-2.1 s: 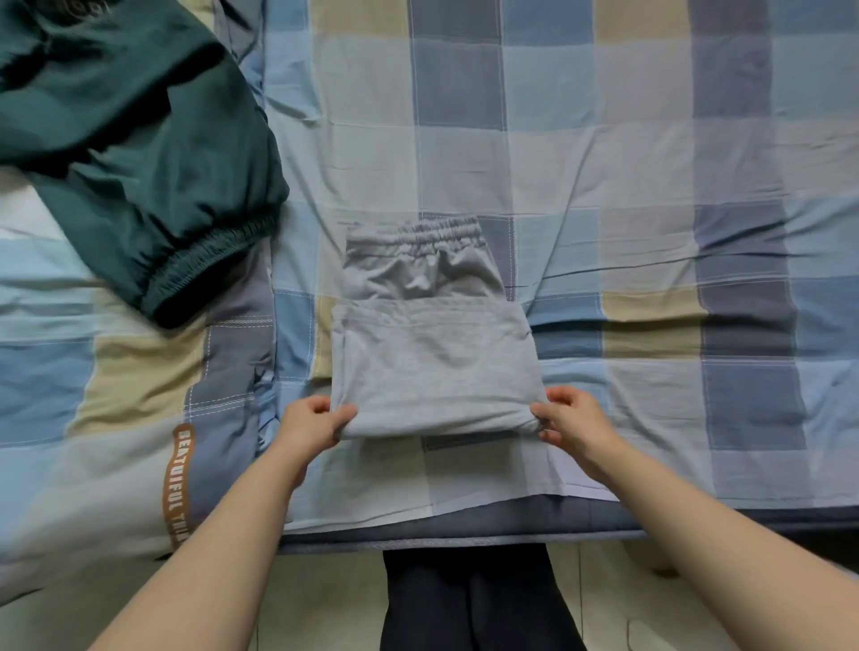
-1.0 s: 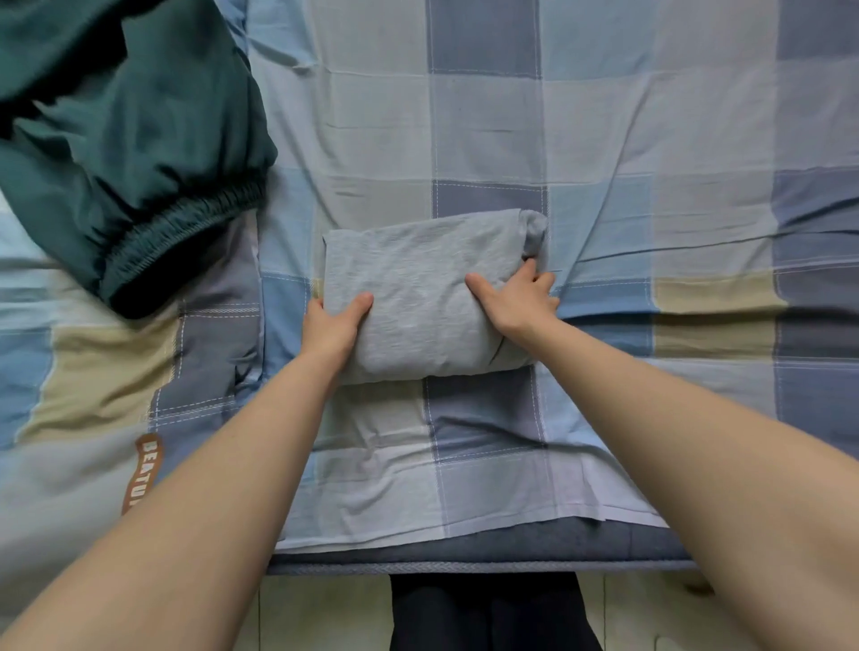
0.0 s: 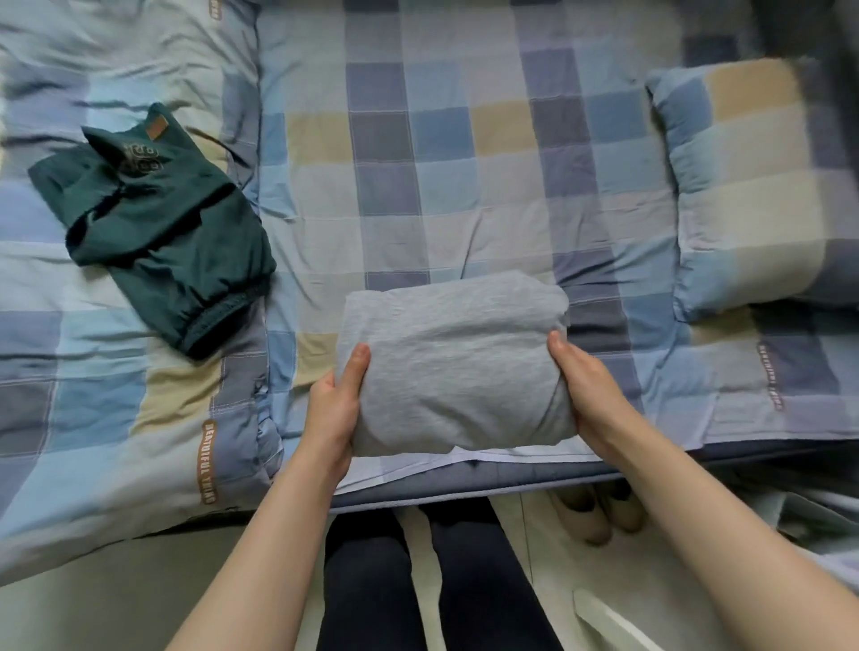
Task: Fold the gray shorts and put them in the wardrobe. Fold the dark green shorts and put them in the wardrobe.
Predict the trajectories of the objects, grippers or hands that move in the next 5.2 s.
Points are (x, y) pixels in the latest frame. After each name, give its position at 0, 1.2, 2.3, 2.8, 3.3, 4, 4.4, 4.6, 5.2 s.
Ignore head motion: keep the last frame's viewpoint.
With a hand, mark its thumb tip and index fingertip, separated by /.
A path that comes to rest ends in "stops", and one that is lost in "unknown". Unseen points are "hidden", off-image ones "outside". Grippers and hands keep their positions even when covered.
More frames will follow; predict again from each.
gray shorts: (456, 365) outside outside outside outside outside outside hidden hidden
left hand: (367, 345)/(378, 358) outside outside outside outside outside outside outside (85, 507)/(95, 489)

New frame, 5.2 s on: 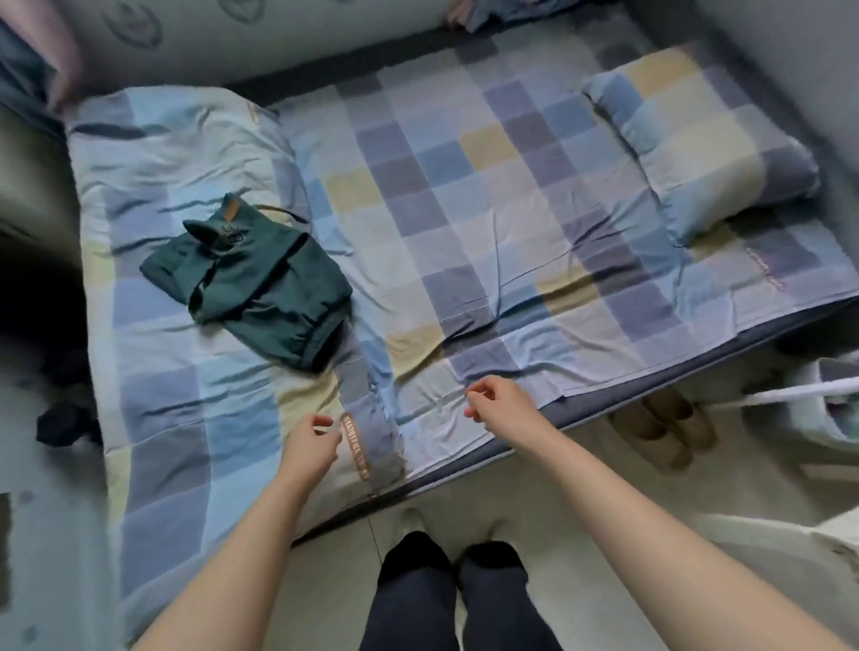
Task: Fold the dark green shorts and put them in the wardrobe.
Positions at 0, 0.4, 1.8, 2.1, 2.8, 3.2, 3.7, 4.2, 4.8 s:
dark green shorts: (255, 282) (255, 282) (284, 335) (304, 381) (385, 309) (518, 301) (577, 259) (569, 287) (535, 343)
left hand: (336, 432)/(334, 425) (308, 378)/(303, 368) (224, 395)/(224, 385) (136, 386)/(189, 350) (192, 281)/(156, 285) (360, 323)/(346, 303) (485, 164)/(486, 148) (504, 305)/(494, 261) (421, 265)/(428, 271)
right hand: (469, 393)/(464, 398) (369, 320)/(368, 318) (342, 301)/(310, 300) (354, 304)/(290, 333) (513, 237)/(538, 231) (708, 174)/(735, 173) outside (806, 173)/(804, 175) (617, 190)/(618, 193)

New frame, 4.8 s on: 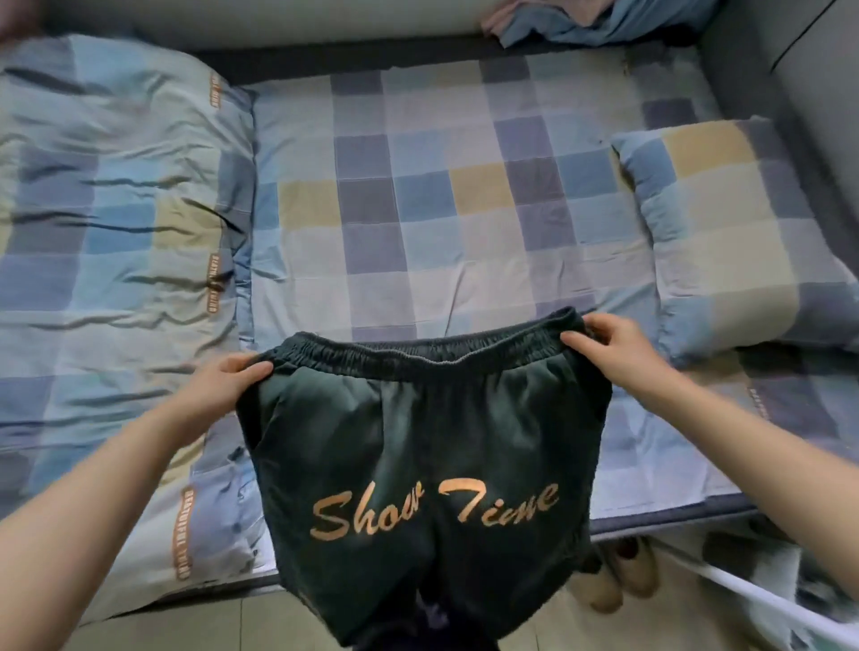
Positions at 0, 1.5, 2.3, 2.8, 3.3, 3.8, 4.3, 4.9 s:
dark green shorts: (429, 477) (411, 376) (409, 380) (406, 378) (410, 376) (410, 379) (377, 397) (348, 404)
left hand: (270, 368)/(280, 377) (283, 482)/(275, 484) (352, 474)/(350, 429) (448, 476)/(449, 474) (536, 406)/(541, 387) (530, 421)/(527, 426) (348, 464)/(340, 443) (250, 482)/(260, 472)
right hand: (562, 338)/(563, 340) (408, 477)/(413, 495) (486, 443)/(486, 452) (555, 435)/(553, 436) (526, 341)/(523, 346) (485, 305)/(491, 312) (405, 289)/(408, 291) (301, 292)/(311, 288)

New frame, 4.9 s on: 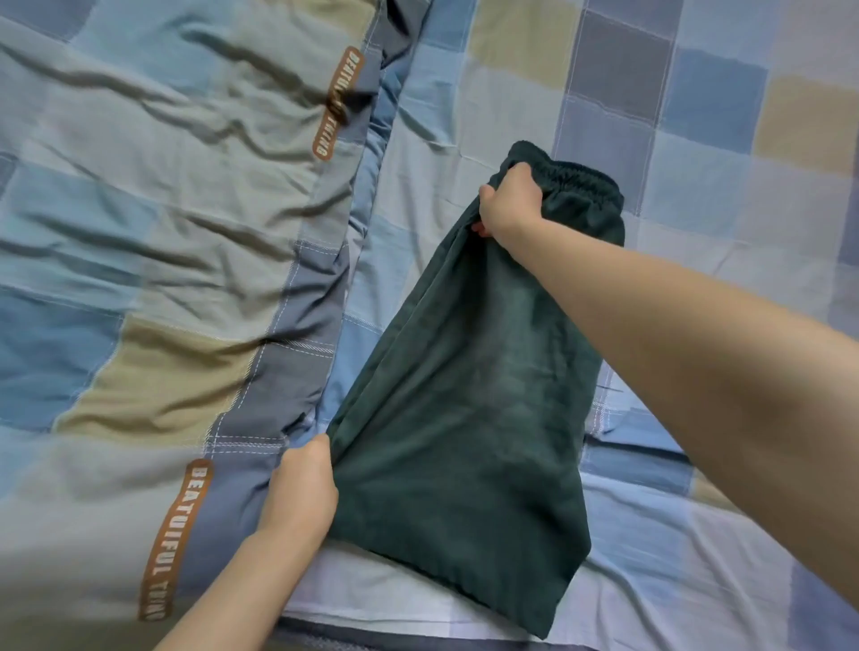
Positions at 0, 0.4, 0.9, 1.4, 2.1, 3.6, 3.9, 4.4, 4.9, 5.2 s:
dark green shorts: (483, 396) (488, 386) (489, 374) (512, 342) (557, 396) (530, 387) (529, 379) (532, 377) (541, 325) (549, 331)
left hand: (306, 471)/(322, 455) (362, 433)/(353, 396) (400, 382)/(390, 383) (425, 407)/(415, 415) (455, 477)/(453, 463) (559, 524)/(563, 526) (503, 530)/(511, 528) (449, 463)/(459, 462) (443, 399)/(452, 409) (449, 423)/(444, 434)
right hand: (488, 185)/(501, 184) (615, 240)/(628, 236) (600, 264)/(599, 250) (644, 372)/(636, 400) (692, 560)/(700, 534) (639, 522)/(596, 500) (624, 505)/(579, 478) (621, 514)/(579, 487) (633, 404)/(624, 428) (642, 430)/(616, 437)

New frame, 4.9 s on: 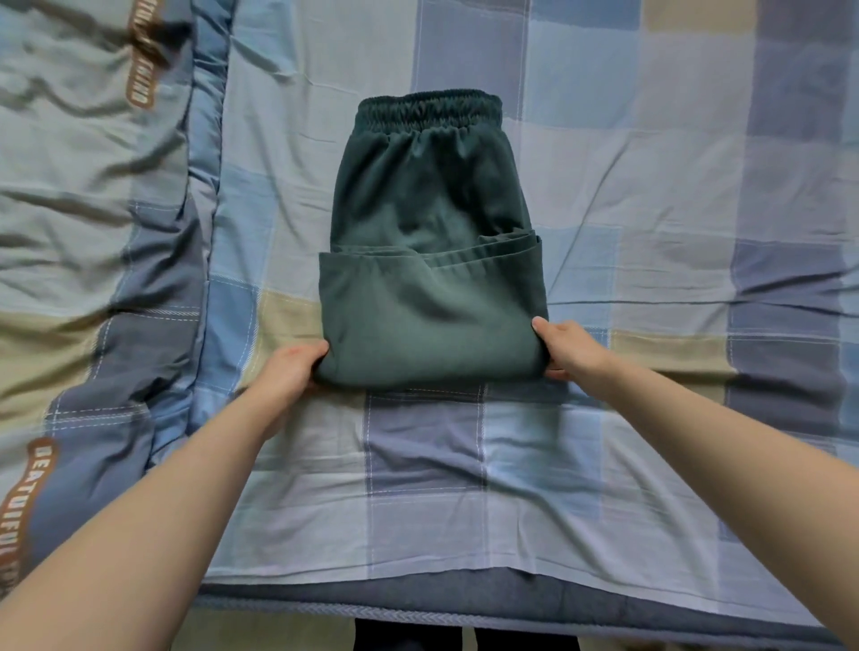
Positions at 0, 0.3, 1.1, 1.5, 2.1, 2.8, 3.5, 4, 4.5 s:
dark green shorts: (432, 255) (438, 260) (435, 431) (433, 432) (416, 364) (405, 346) (492, 497) hidden hidden
left hand: (328, 346)/(344, 356) (335, 369)/(333, 381) (285, 569)/(302, 564) (315, 600)/(333, 533) (290, 319)/(294, 323) (319, 338)/(324, 346) (382, 493)/(382, 450) unknown
right hand: (531, 321)/(523, 346) (543, 346)/(517, 357) (581, 556)/(576, 532) (570, 548)/(546, 499) (541, 281)/(541, 278) (499, 318)/(491, 345) (695, 500)/(645, 505) unknown

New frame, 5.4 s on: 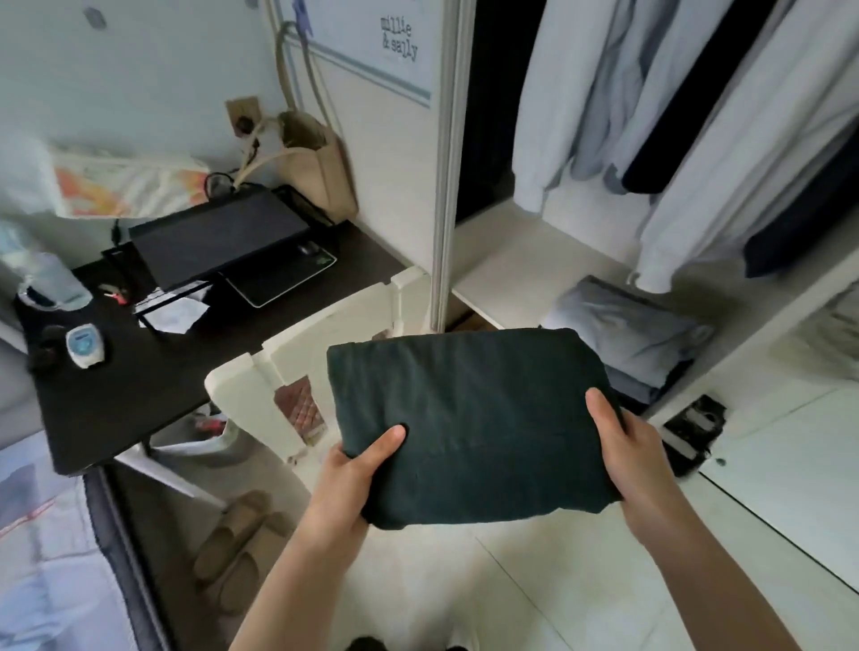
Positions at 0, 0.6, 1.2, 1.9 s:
dark green shorts: (472, 427) (537, 333) (624, 314) (618, 321)
left hand: (408, 433)/(401, 429) (493, 312)/(480, 322) (584, 296)/(572, 300) (562, 297)/(555, 296)
right hand: (591, 388)/(576, 408) (621, 327)/(616, 341) (677, 333)/(700, 351) (668, 351)/(690, 363)

